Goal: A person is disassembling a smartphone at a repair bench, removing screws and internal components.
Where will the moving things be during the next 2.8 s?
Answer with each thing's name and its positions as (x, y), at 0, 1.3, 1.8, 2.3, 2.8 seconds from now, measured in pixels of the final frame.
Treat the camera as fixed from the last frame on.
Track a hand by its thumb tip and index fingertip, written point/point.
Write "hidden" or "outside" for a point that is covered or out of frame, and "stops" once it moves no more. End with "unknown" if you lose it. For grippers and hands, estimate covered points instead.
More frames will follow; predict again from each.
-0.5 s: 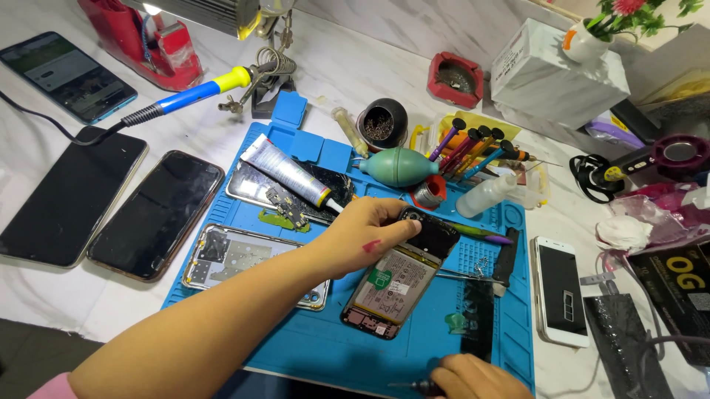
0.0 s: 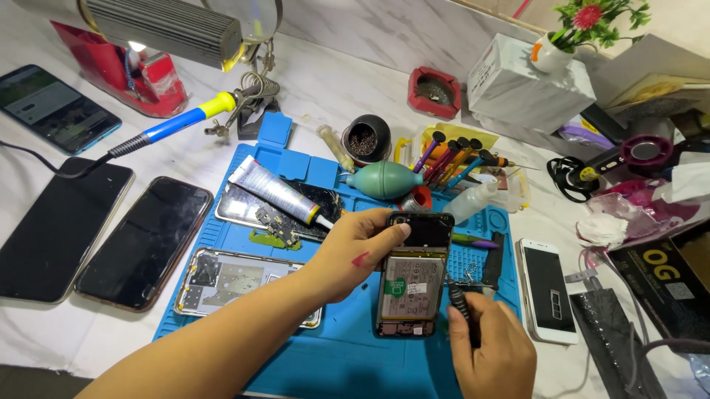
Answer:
opened smartphone with exposed battery: (413, 274) (430, 270) (438, 273) (436, 271) (433, 268)
left hand: (407, 227)/(416, 232) (425, 243)/(439, 231) (424, 242)/(440, 244) (418, 238)/(436, 239) (411, 232)/(412, 251)

